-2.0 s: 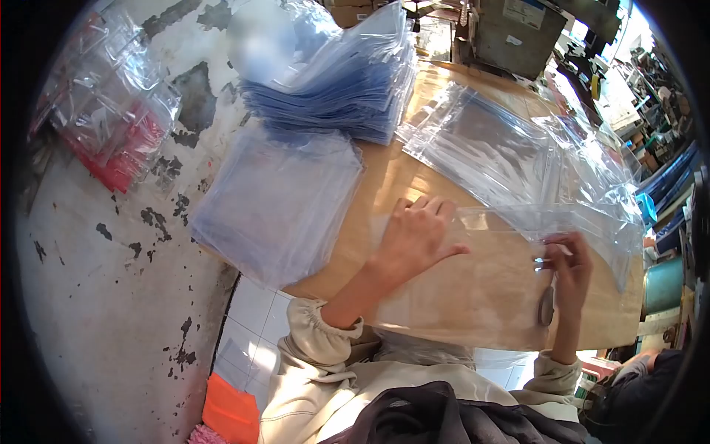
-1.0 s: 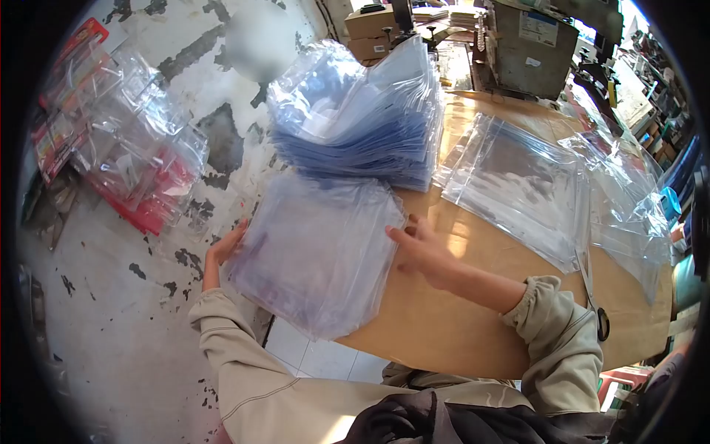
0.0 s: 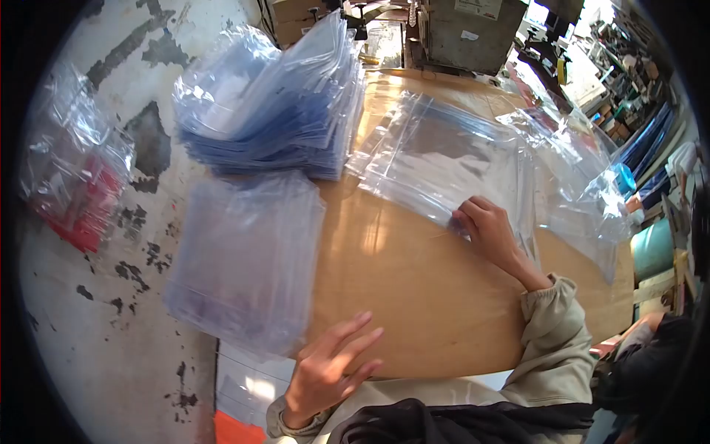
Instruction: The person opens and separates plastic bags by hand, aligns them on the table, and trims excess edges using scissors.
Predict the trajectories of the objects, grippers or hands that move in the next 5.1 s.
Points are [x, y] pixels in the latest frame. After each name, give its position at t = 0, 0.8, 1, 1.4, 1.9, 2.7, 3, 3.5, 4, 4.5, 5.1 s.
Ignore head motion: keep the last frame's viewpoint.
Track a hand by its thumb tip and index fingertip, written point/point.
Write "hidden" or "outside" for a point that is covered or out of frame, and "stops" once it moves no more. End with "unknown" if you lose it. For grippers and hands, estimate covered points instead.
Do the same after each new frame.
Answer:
clear plastic bag: [453, 166] [439, 213] [435, 214] [447, 200] [455, 208] [441, 204] [441, 206] [452, 277] [456, 270] [474, 252] [477, 257]
left hand: [375, 364]/[378, 330] [419, 270]/[415, 240] [415, 264]/[413, 237] [458, 245]/[454, 240] [436, 217]/[428, 224] [408, 223]/[389, 214] [405, 222]/[389, 218] [410, 235]/[408, 263] [407, 257]/[404, 226] [396, 246]/[396, 243] [393, 254]/[397, 242]
right hand: [452, 217]/[457, 210] [476, 282]/[472, 268] [480, 299]/[479, 279] [495, 269]/[503, 253] [514, 228]/[511, 234] [515, 228]/[518, 234] [515, 229]/[518, 234] [551, 288]/[541, 294] [492, 251]/[491, 222] [507, 230]/[507, 223] [520, 224]/[514, 213]

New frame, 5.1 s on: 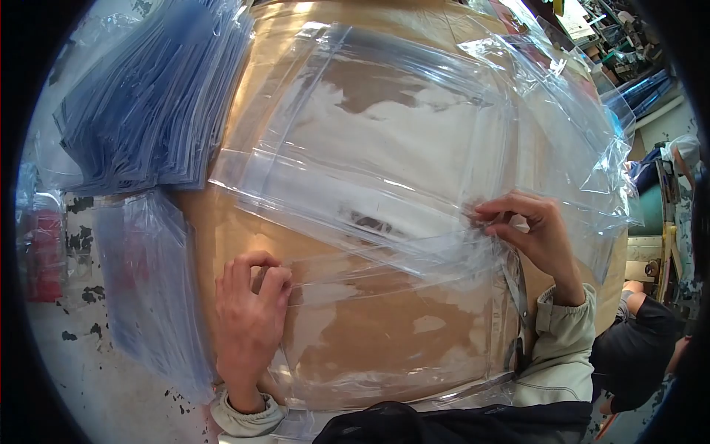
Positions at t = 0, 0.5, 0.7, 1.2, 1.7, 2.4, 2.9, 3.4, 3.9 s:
clear plastic bag: [394, 327] [380, 365] [375, 399] [378, 412] [299, 403] [152, 300] [131, 348] hidden hidden
clear plastic bag: [377, 150] [377, 150] [377, 150] [377, 150] [377, 150] [377, 150] [366, 176] [365, 214] [375, 219]
left hand: [284, 290]/[282, 280] [275, 307]/[268, 295] [273, 363]/[222, 342] [303, 409]/[260, 355] [207, 414]/[201, 401] [135, 330]/[112, 289] [338, 417]/[298, 376] [360, 332]/[357, 288] [368, 326]/[377, 280]
right hand: [490, 229]/[481, 211] [497, 251]/[497, 244] [517, 274]/[513, 267] [568, 300]/[558, 288] [481, 280]/[478, 232] [472, 227]/[476, 218] [494, 230]/[494, 236] [464, 260]/[469, 264] [482, 252]/[473, 274]

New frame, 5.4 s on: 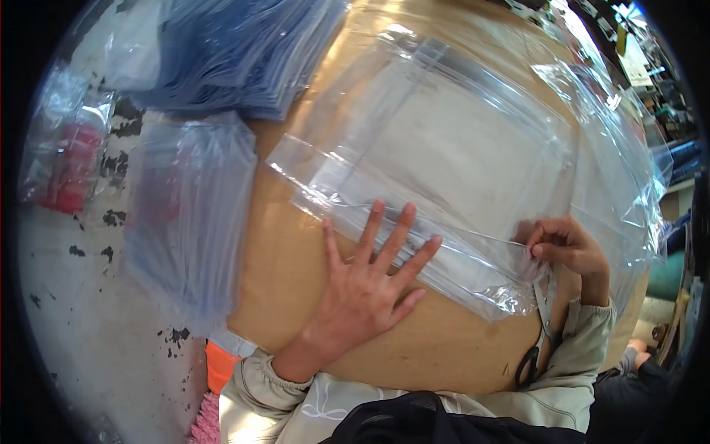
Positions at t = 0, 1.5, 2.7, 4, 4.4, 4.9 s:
clear plastic bag: [433, 186] [463, 202] [452, 178] [451, 179] [466, 247] [454, 284]
left hand: [415, 294]/[437, 241] [503, 301]/[513, 234] [438, 315]/[464, 243] [445, 315]/[471, 245] [461, 235]/[430, 138] [427, 183]/[422, 152]
right hand: [533, 251]/[531, 254] [508, 257]/[500, 260] [501, 251]/[489, 258] [490, 235]/[497, 234] [538, 276]/[529, 278] [519, 289]/[516, 289]

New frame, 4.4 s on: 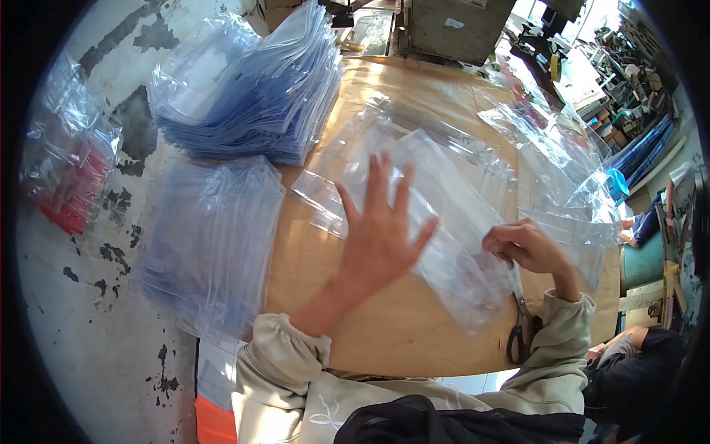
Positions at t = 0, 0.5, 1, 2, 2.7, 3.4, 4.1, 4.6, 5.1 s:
black-handled scissors: [521, 322] [521, 322] [521, 322] [521, 310] [487, 360] [477, 360] stops
clear plastic bag: [438, 228] [435, 254] [415, 232] [415, 236] [411, 245] stops
left hand: [434, 222]/[407, 165] [409, 189]/[404, 171] [445, 313]/[440, 291] [442, 310]/[448, 285] [450, 284]/[447, 280] stops
right hand: [497, 248]/[490, 250] [484, 257]/[483, 260] [452, 298]/[454, 286] [519, 348]/[534, 315] [472, 393]/[481, 377] [457, 389]/[474, 373] [462, 383]/[476, 370] stops

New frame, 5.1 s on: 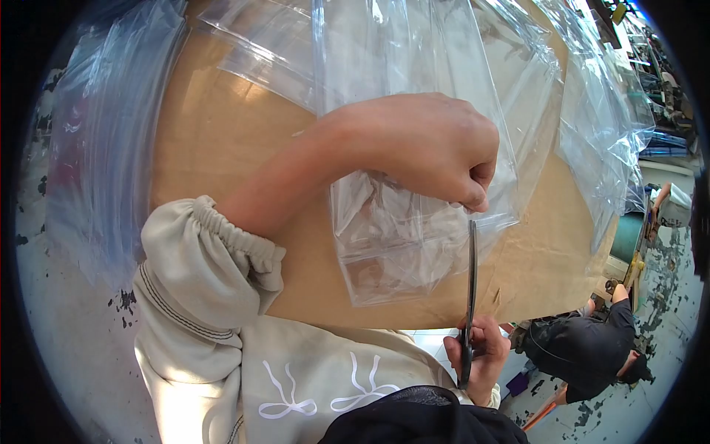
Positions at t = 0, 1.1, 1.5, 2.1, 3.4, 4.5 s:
left hand: [470, 200]/[459, 188] [473, 202]/[461, 186] [473, 199]/[462, 186] [473, 200]/[462, 187] [469, 194]/[477, 192] [470, 189]/[488, 177]
right hand: [440, 340]/[462, 323] [442, 341]/[466, 320] [442, 340]/[465, 320] [441, 340]/[462, 322] [445, 355]/[461, 335] [448, 344]/[469, 323]

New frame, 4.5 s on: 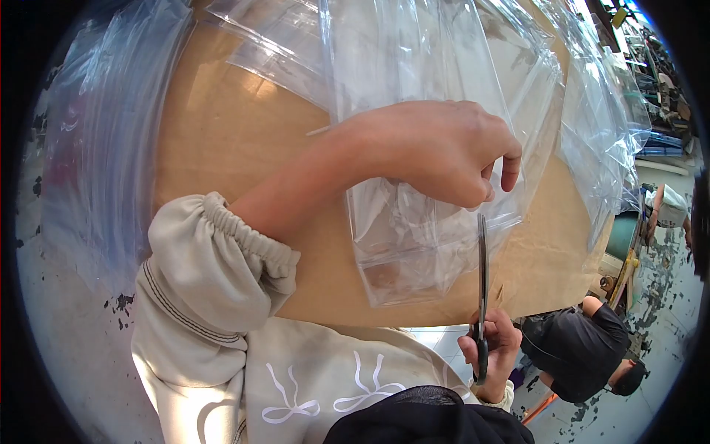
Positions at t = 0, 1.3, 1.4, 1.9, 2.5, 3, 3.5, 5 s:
black-handled scissors: [483, 311] [486, 313] [488, 310] [490, 296] [491, 296] [541, 280] [560, 315] [545, 252]
clear plastic bag: [419, 128] [417, 125] [418, 124] [417, 124] [416, 125] [416, 120] [422, 91] [421, 92]
left hand: [479, 190]/[495, 179] [472, 177]/[492, 171] [471, 176]/[491, 170] [468, 177]/[492, 168] [467, 177]/[491, 168] [480, 165]/[510, 156] [443, 288]/[451, 204] [425, 295]/[449, 237]
right hand: [453, 340]/[472, 320] [459, 347]/[474, 327] [459, 345]/[475, 325] [463, 334]/[479, 317] [464, 332]/[480, 316] [521, 290]/[545, 275] [511, 234]/[513, 203] [527, 293]/[551, 264]

